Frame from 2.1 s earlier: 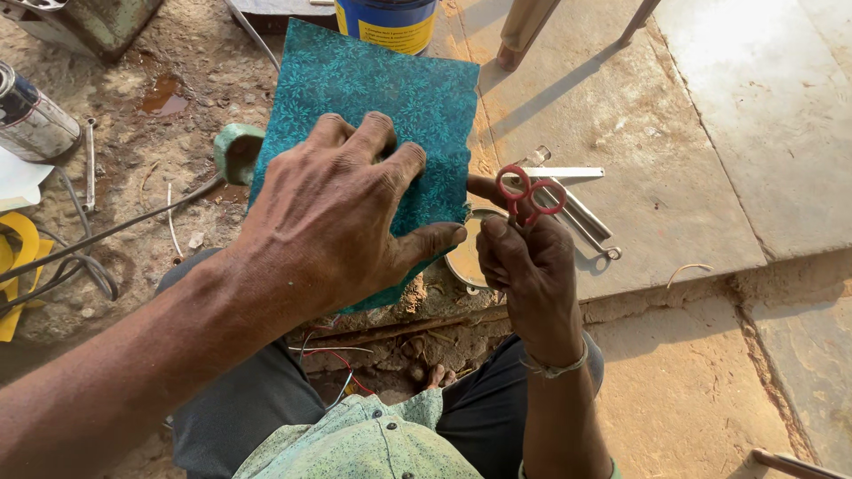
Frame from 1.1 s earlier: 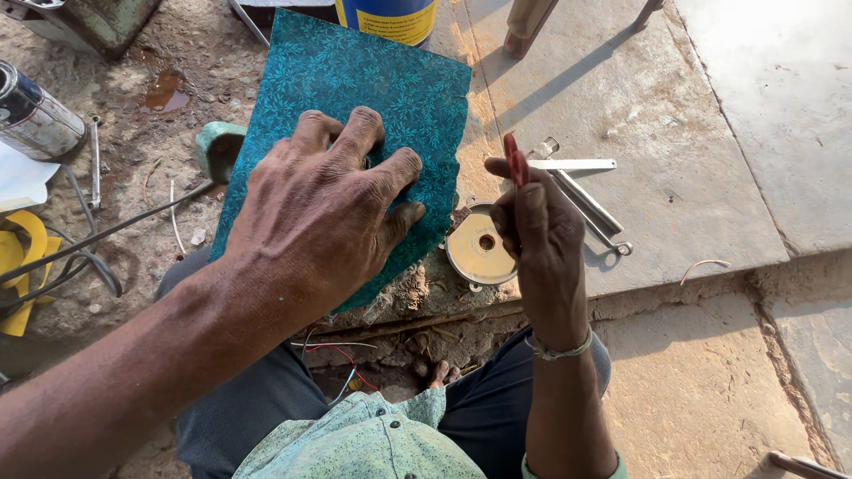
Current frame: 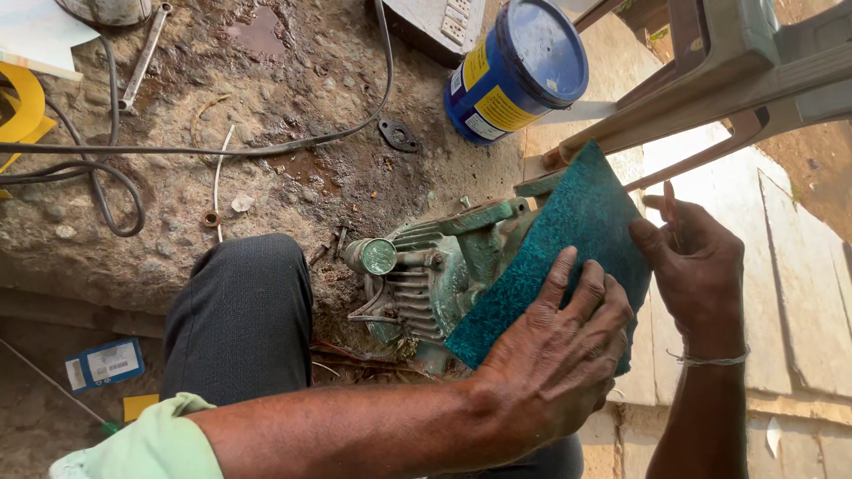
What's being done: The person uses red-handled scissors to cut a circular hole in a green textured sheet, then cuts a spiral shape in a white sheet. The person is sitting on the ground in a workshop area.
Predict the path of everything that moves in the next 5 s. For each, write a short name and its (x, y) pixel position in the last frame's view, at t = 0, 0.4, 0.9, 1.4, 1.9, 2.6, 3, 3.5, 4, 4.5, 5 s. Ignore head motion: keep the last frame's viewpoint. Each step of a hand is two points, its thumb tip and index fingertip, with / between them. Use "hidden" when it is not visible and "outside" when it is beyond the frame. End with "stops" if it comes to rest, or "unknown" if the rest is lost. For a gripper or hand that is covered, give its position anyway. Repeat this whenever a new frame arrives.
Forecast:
red-handled scissors: (674, 229) (695, 243) (685, 250) (688, 276) (648, 335) (643, 341) (626, 363) (644, 336) (634, 363) (610, 380) (653, 322)
green textured sheet with white back: (559, 259) (572, 259) (573, 278) (569, 284) (555, 265) (553, 270) stops
left hand: (607, 374)/(608, 306) (612, 376)/(611, 329) (548, 231)/(540, 209) (531, 225)/(538, 214) (578, 316)/(587, 278) (580, 352)/(589, 291) (581, 351)/(591, 291) (573, 350)/(583, 290) (582, 333)/(593, 287) (578, 332)/(591, 284) (579, 331)/(594, 279)
right hand: (639, 221)/(646, 207) (657, 247)/(654, 251) (645, 245)/(649, 252) (664, 269)/(672, 242) (615, 316)/(632, 296) (615, 323)/(625, 310) (611, 329)/(623, 314) (615, 317)/(624, 303) (607, 338)/(622, 324) (595, 345)/(611, 336) (623, 296)/(641, 282)

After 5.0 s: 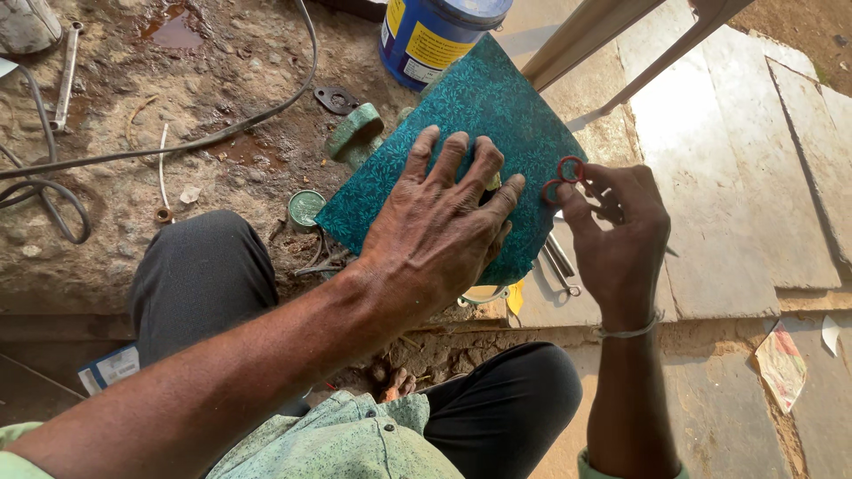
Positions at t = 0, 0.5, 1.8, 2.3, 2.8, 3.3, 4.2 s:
red-handled scissors: (596, 206) (533, 91) (492, 106) (470, 136) (552, 93) (581, 113) (587, 161)
left hand: (508, 227)/(517, 172) (533, 249)/(516, 169) (518, 302)/(537, 216) (491, 291)/(538, 222) (484, 295)/(540, 214) (478, 302)/(538, 221) (473, 292)/(540, 219)
right hand: (562, 188)/(577, 169) (471, 92)/(484, 61) (435, 127)/(443, 92) (421, 152)/(422, 110) (489, 83)/(500, 59) (519, 96)/(535, 81) (548, 138)/(549, 123)

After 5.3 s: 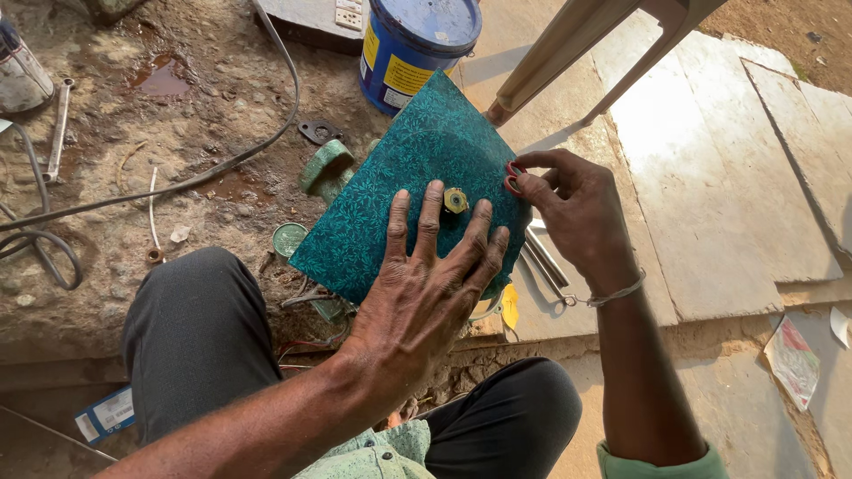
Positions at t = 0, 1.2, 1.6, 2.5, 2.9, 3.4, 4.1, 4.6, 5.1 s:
red-handled scissors: (552, 194) (481, 277) (490, 281) (540, 283) (543, 281) (453, 258) (452, 248) (441, 229) (458, 260)
left hand: (448, 309)/(511, 229) (400, 236)/(467, 185) (402, 231)/(458, 198) (401, 225)/(471, 190) (407, 226)/(468, 193) (421, 196)/(462, 196) (500, 171)/(485, 169) (491, 175)/(488, 166) (487, 197)/(473, 175)
right hand: (521, 180)/(516, 165) (434, 273)/(449, 238) (446, 272)/(458, 240) (506, 271)/(523, 243) (506, 266)/(523, 237) (402, 249)/(415, 218) (400, 238)/(417, 211) (387, 211)/(409, 193) (414, 257)/(425, 223)

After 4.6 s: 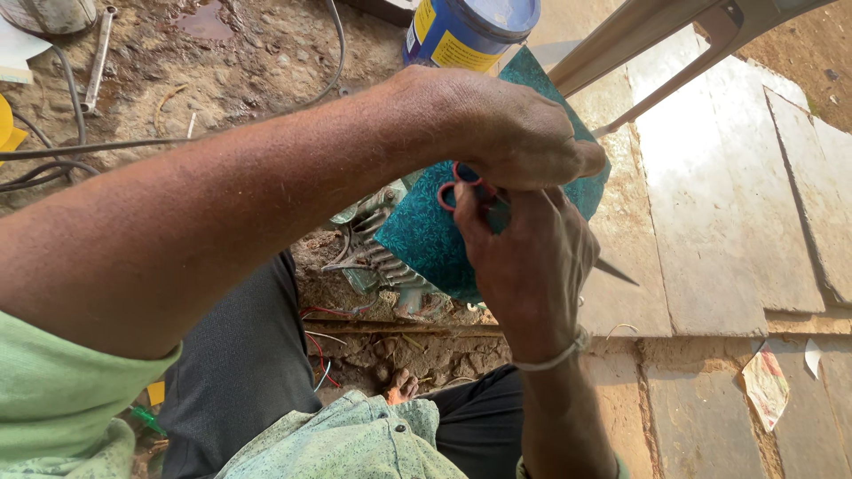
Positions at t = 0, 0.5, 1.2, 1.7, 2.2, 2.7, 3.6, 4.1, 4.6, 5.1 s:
red-handled scissors: (513, 216) (524, 248) (643, 283) (602, 278) (621, 252) (615, 243) (648, 225) (635, 237) (650, 237) (696, 346)
green textured sheet with white back: (503, 180) (501, 181) (501, 188) (507, 186) (514, 185) (517, 186) (529, 188) (532, 187) (544, 184) (590, 195)
left hand: (569, 168)/(558, 159) (560, 190)/(540, 166) (569, 170)/(516, 175) (413, 113)/(406, 112) (482, 113)/(465, 63) (501, 155)/(482, 105) (525, 161)/(501, 90) (521, 160)/(509, 84) (519, 165)/(498, 90) (330, 151)/(372, 134)
right hand: (461, 190)/(485, 176) (477, 240)/(498, 207) (613, 255)/(639, 238) (607, 240)/(580, 232) (616, 204)/(598, 216) (578, 211)/(584, 188) (591, 201)/(599, 180) (585, 206)/(591, 201) (592, 225)/(622, 225) (657, 273)/(682, 275)

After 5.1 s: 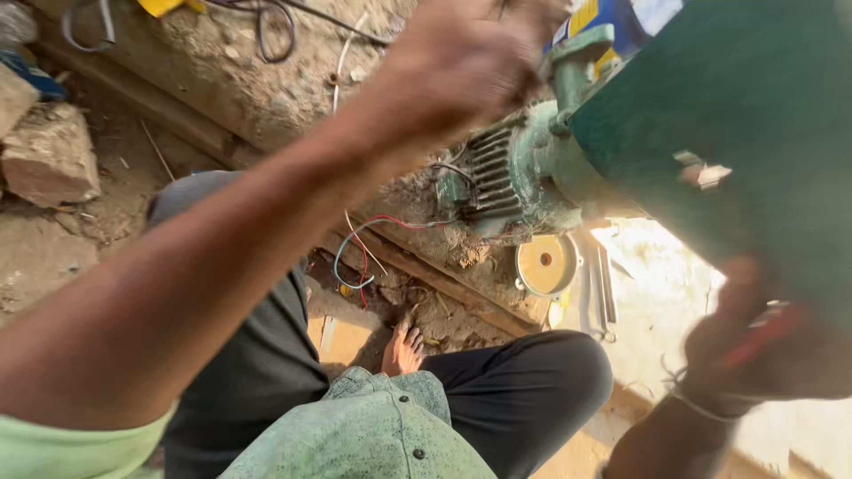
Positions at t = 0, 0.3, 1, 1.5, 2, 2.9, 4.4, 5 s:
red-handled scissors: (759, 339) (610, 351) (599, 314) (490, 320) (463, 318) (455, 308) (485, 251) (466, 260)
green textured sheet with white back: (712, 166) (479, 277) (427, 183) (445, 142) (448, 121) (443, 117) (481, 250) (467, 270)
left hand: outside/(564, 31) (452, 197)/(419, 123) (393, 193)/(395, 155) (407, 157)/(407, 125) (415, 124)/(410, 100) (414, 123)/(414, 106) (463, 243)/(458, 211) (453, 174)/(437, 70)
right hand: (744, 262)/(770, 270) (535, 333)/(536, 318) (577, 293)/(570, 286) (494, 307)/(481, 307) (472, 334)/(468, 314) (448, 335)/(448, 310) (467, 339)/(471, 314) (466, 348)/(484, 309)

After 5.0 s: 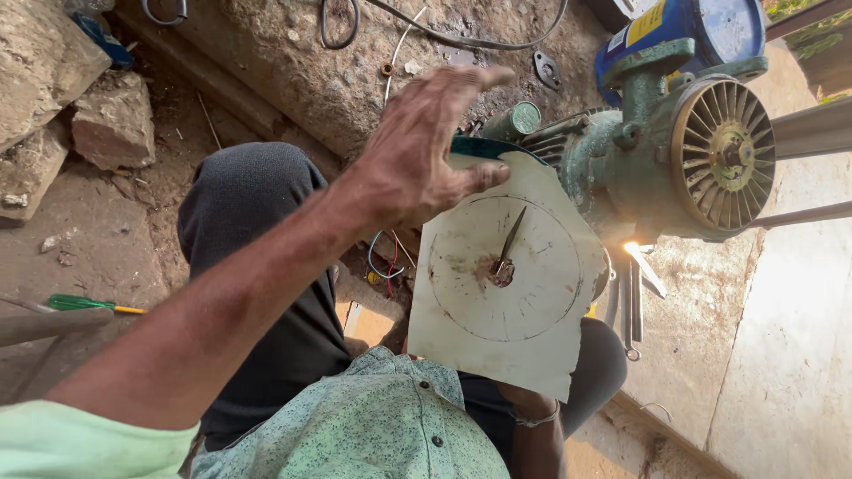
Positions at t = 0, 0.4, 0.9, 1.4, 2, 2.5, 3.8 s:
red-handled scissors: (501, 263) (517, 250) (513, 246) (476, 252) (490, 243) (480, 249) (477, 265)
green textured sheet with white back: (501, 273) (521, 275) (535, 272) (506, 275) (539, 255) (544, 247) (539, 275)
left hand: (510, 178)/(511, 72) (473, 210)/(473, 200) (453, 254)/(445, 247) (463, 213)/(460, 205) (462, 250)/(457, 249) (462, 282)/(442, 266) (464, 219)/(463, 213)
right hand: (491, 351)/(514, 314) (504, 284)/(521, 256) (482, 332)/(481, 318) (463, 337)/(452, 321) (469, 330)/(473, 310) (456, 332)/(465, 312) (440, 348)/(441, 316)

